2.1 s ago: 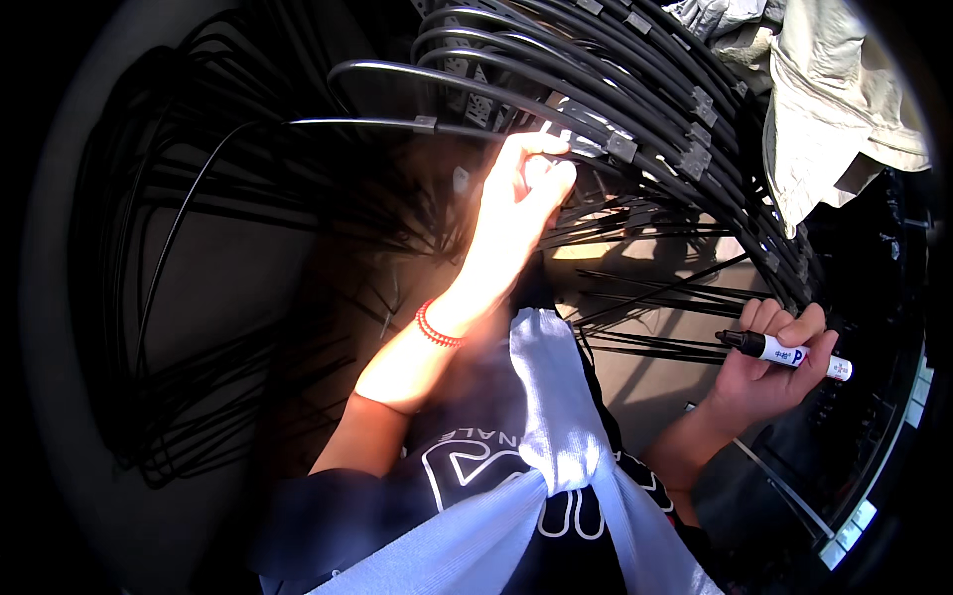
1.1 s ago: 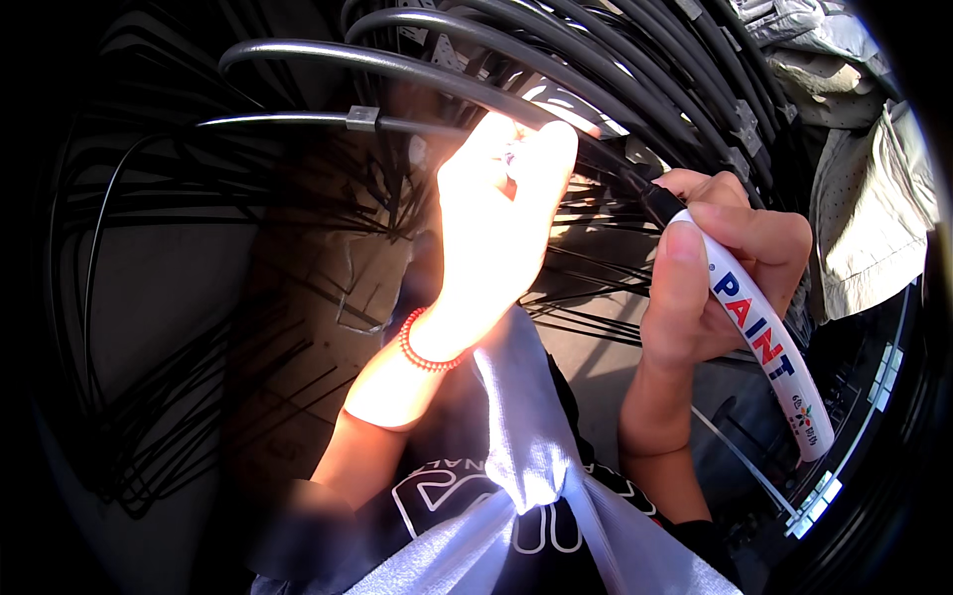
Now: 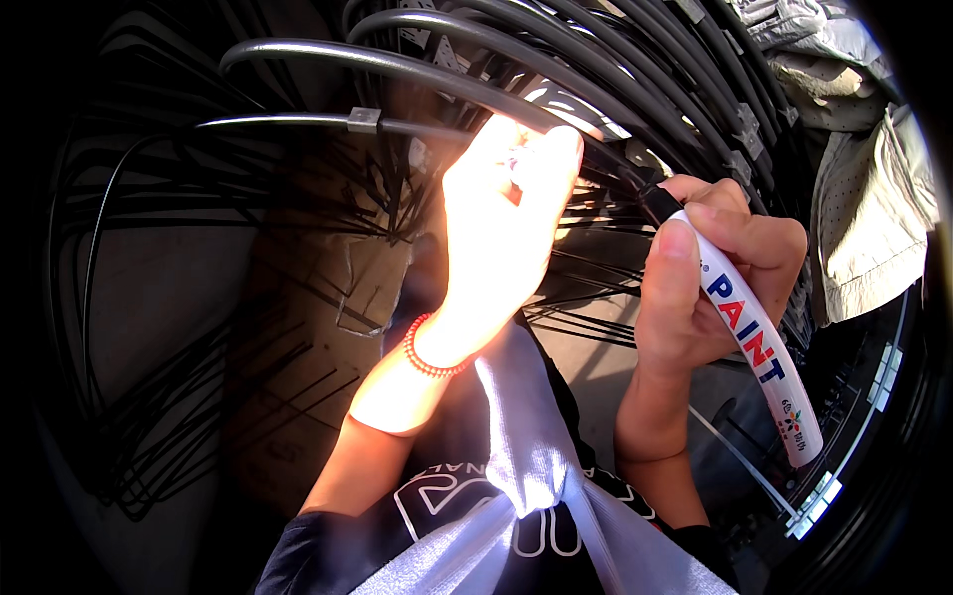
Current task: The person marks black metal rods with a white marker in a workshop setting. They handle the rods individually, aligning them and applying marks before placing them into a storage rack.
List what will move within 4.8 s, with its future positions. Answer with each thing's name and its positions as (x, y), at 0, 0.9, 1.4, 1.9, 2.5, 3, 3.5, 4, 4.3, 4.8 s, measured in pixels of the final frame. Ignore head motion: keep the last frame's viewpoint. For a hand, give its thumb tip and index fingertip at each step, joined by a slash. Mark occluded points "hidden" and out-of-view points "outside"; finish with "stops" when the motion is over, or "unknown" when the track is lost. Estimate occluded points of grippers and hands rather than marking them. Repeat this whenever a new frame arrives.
white paint marker: (740, 309) (809, 361) (800, 365) (802, 370) (805, 428) (788, 397) (794, 391) (813, 363) (829, 349) (824, 351)
bent black rod with metal clips: (625, 173) (752, 242) (747, 246) (749, 248) (707, 275) (685, 282) (651, 270) (650, 278) (686, 291) (703, 261)
left hand: (563, 124)/(577, 132) (637, 138)/(639, 151) (644, 142)/(641, 152) (649, 146)/(644, 151) (528, 148)/(543, 156) (464, 136)/(487, 130) (442, 101)/(453, 161) (409, 127)/(408, 100) (483, 132)/(487, 140) (518, 146)/(527, 132)
right hand: (663, 215)/(700, 210) (791, 311)/(805, 311) (776, 310)/(796, 312) (779, 310)/(799, 316) (826, 407)/(830, 391) (803, 375)/(806, 381) (809, 362)/(808, 366) (816, 338)/(817, 340) (831, 327)/(830, 323) (828, 320)/(825, 317)

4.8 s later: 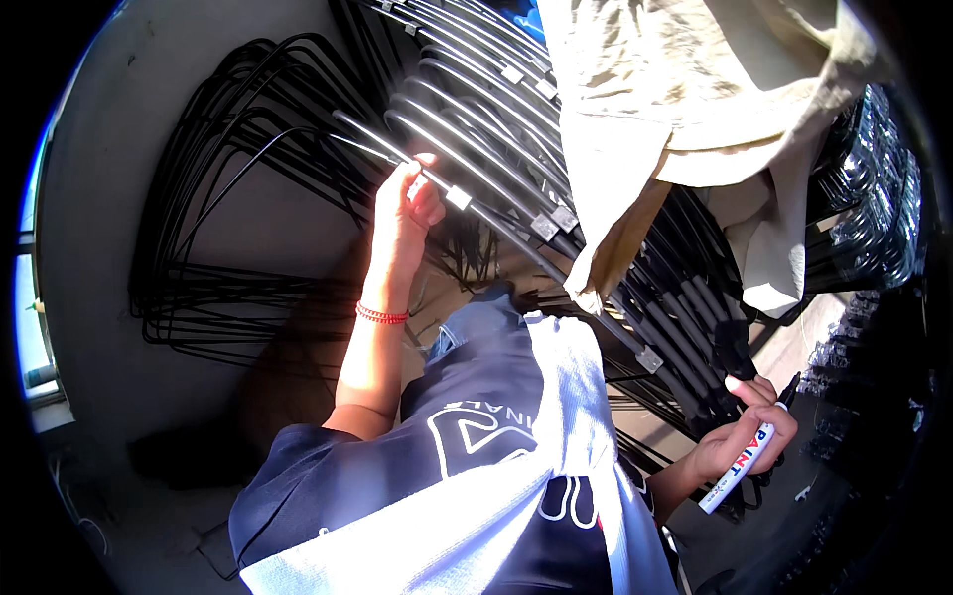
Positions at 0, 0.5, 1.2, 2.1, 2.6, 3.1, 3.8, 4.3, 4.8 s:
white paint marker: (749, 454) (745, 537) (645, 440) (571, 436) (662, 502) (668, 519) (666, 484) (659, 451) (632, 468)
white marker cap: hidden hidden (518, 225) (475, 236) hidden hidden hidden hidden hidden
bent black rod with metal clips: (573, 286) (520, 228) (542, 208) (525, 206) stops
bent black rod with metal clips: (410, 153) (410, 153) (410, 153) (530, 244) (549, 295) (547, 318) (513, 234) (530, 221) (545, 228)
left hand: (412, 165)/(432, 163) (459, 165)/(498, 145) (548, 230)/(563, 193) (506, 224)/(519, 238) (475, 254)/(497, 258) (445, 267)/(467, 269) (497, 213)/(514, 223) (512, 202)/(526, 208) (442, 253)/(455, 256)
right hand: (762, 410)/(761, 408) (776, 486)/(780, 482) (666, 373)/(664, 363) (556, 395)/(553, 401) (684, 456)/(716, 462) (702, 485)/(723, 496) (691, 426)/(715, 424) (667, 397)/(685, 385) (627, 417)/(645, 407)

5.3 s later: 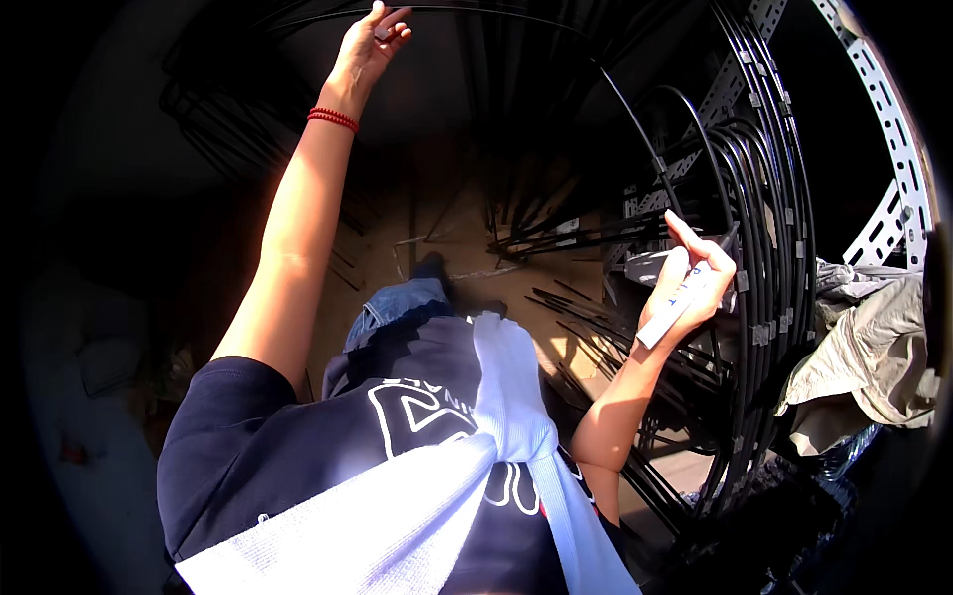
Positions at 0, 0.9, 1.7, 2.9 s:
white paint marker: (679, 302) (615, 83) (690, 124) (677, 187)
white marker cap: hidden (264, 105) (198, 189) hidden
bent black rod with metal clips: (682, 220) (674, 166) (706, 148) (723, 227)
plain black U-shaped rod: (432, 9) (303, 68) (277, 179) (250, 237)
left hand: (374, 5)/(387, 8) (244, 81)/(270, 80) (179, 166)/(196, 159) (165, 183)/(172, 178)
right hand: (676, 233)/(687, 229) (597, 67)/(611, 79) (650, 95)/(667, 126) (674, 160)/(684, 167)

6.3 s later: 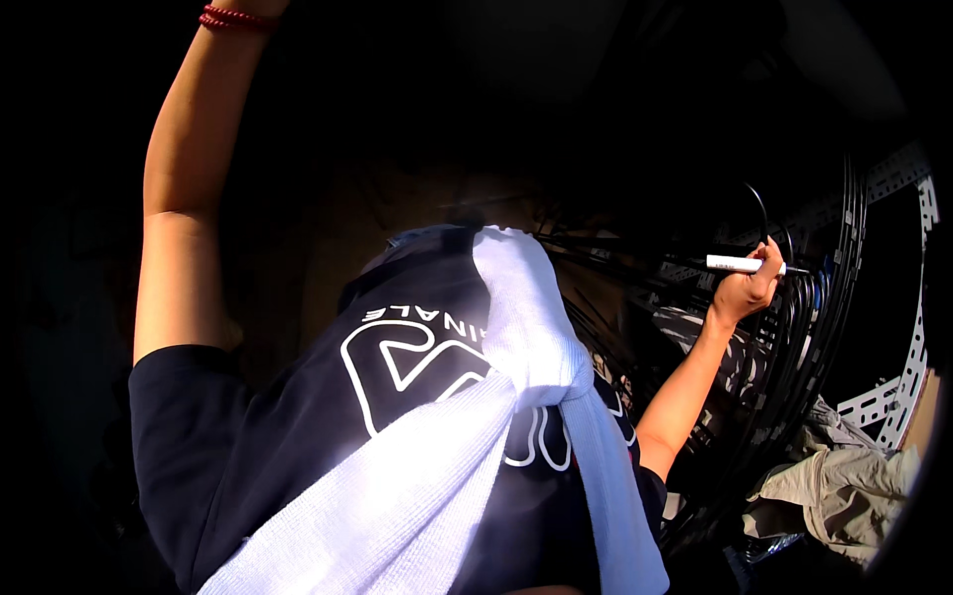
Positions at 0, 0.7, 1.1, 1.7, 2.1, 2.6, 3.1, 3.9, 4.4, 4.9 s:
white paint marker: (748, 265) (752, 283) (758, 303) (734, 266) (730, 276) (720, 257) outside outside outside outside
bent black rod with metal clips: (765, 275) (768, 319) (768, 346) (751, 267) (768, 261) (759, 216) hidden hidden hidden hidden
right hand: (763, 249)/(770, 243) (766, 276)/(775, 271) (767, 301)/(777, 295) (752, 256)/(755, 261) (754, 272)/(753, 274) (740, 242)/(749, 246) outside outside outside outside

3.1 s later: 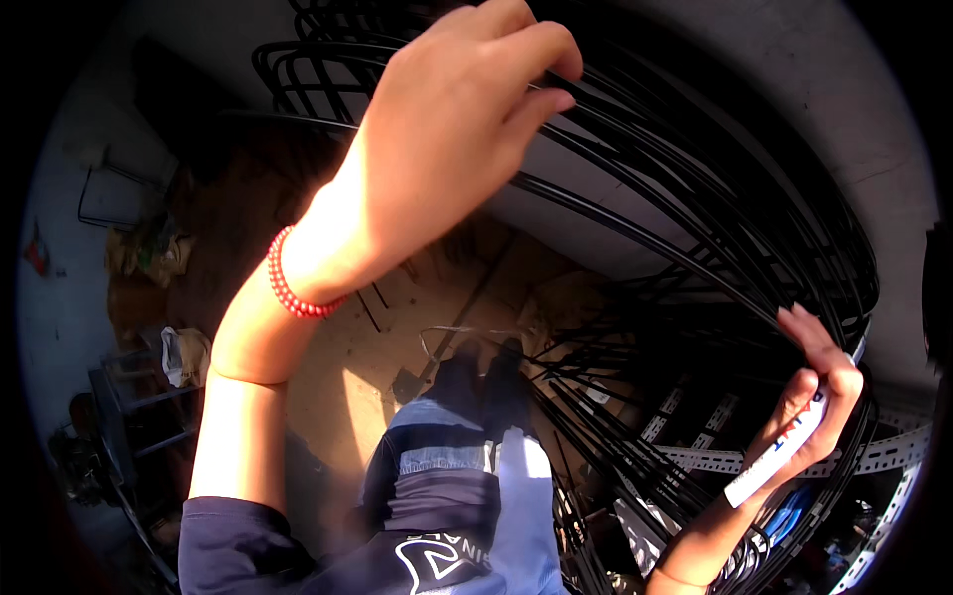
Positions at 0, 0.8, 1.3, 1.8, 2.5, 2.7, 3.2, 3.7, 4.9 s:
white paint marker: (786, 442) (724, 175) (771, 150) (784, 122) (824, 56) hidden hidden hidden (794, 561)
white marker cap: hidden (478, 36) hidden hidden outside outside hidden hidden hidden
plain black U-shaped rod: hidden (587, 92) (637, 73) (590, 39) outside outside hidden hidden (473, 533)
left hand: (567, 126)/(571, 97) (512, 77)/(501, 55) (592, 53)/(556, 45) (551, 34)/(549, 19) outside outside unknown
right hand: (799, 361)/(803, 355) (699, 162)/(716, 142) (686, 116)/(751, 108) (673, 87)/(752, 78) (698, 31)/(783, 28) unknown

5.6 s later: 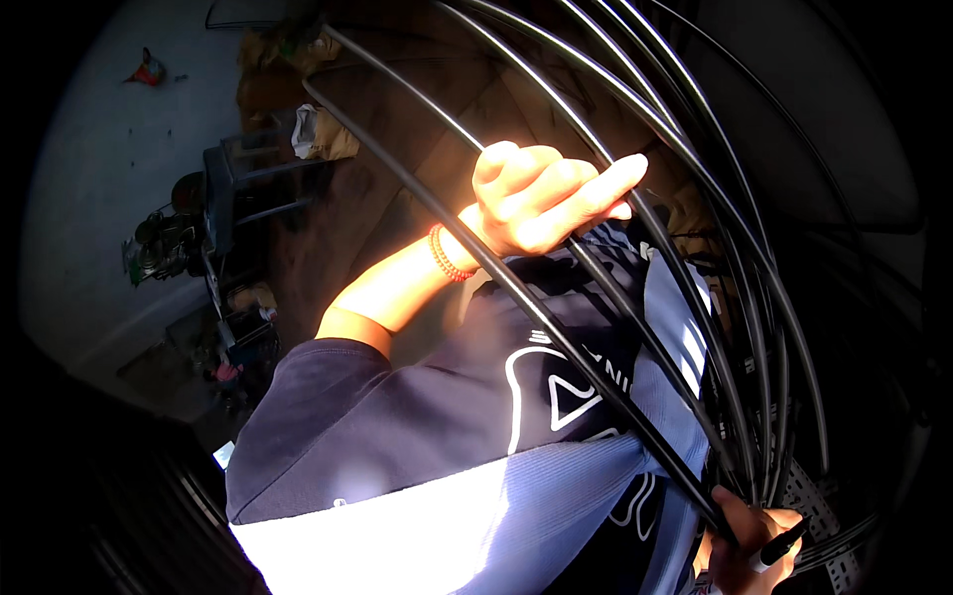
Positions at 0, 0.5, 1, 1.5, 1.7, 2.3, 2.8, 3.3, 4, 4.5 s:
white paint marker: (767, 555) (786, 529) hidden hidden hidden hidden hidden hidden (805, 535) (773, 564)
white marker cap: hidden hidden hidden (594, 198) hidden hidden hidden hidden (366, 160) (357, 162)
plain black U-shaped rod: (529, 305) (510, 306) (516, 265) (512, 234) (503, 242) (464, 214) (456, 210) (451, 199) (488, 237) (584, 339)
plain black U-shaped rod: (596, 268) (583, 264) (562, 231) (521, 192) (502, 146) stops
left hand: (621, 194)/(631, 164) (621, 216)/(633, 184) (631, 215)/(643, 181) (615, 247)/(629, 189) (573, 279)/(583, 211) (361, 141)/(349, 124) (353, 126)/(359, 117) (330, 127)/(355, 124) (346, 128)/(365, 127) (342, 129)/(361, 127)
right hand: (719, 530)/(719, 495) (701, 517)/(706, 486) (673, 435)/(677, 410) (651, 357)/(654, 337) (648, 330)/(652, 312) (636, 290)/(643, 278) (625, 261)/(636, 254) (626, 238)/(641, 239) (753, 445)/(774, 469) (727, 554)/(741, 575)

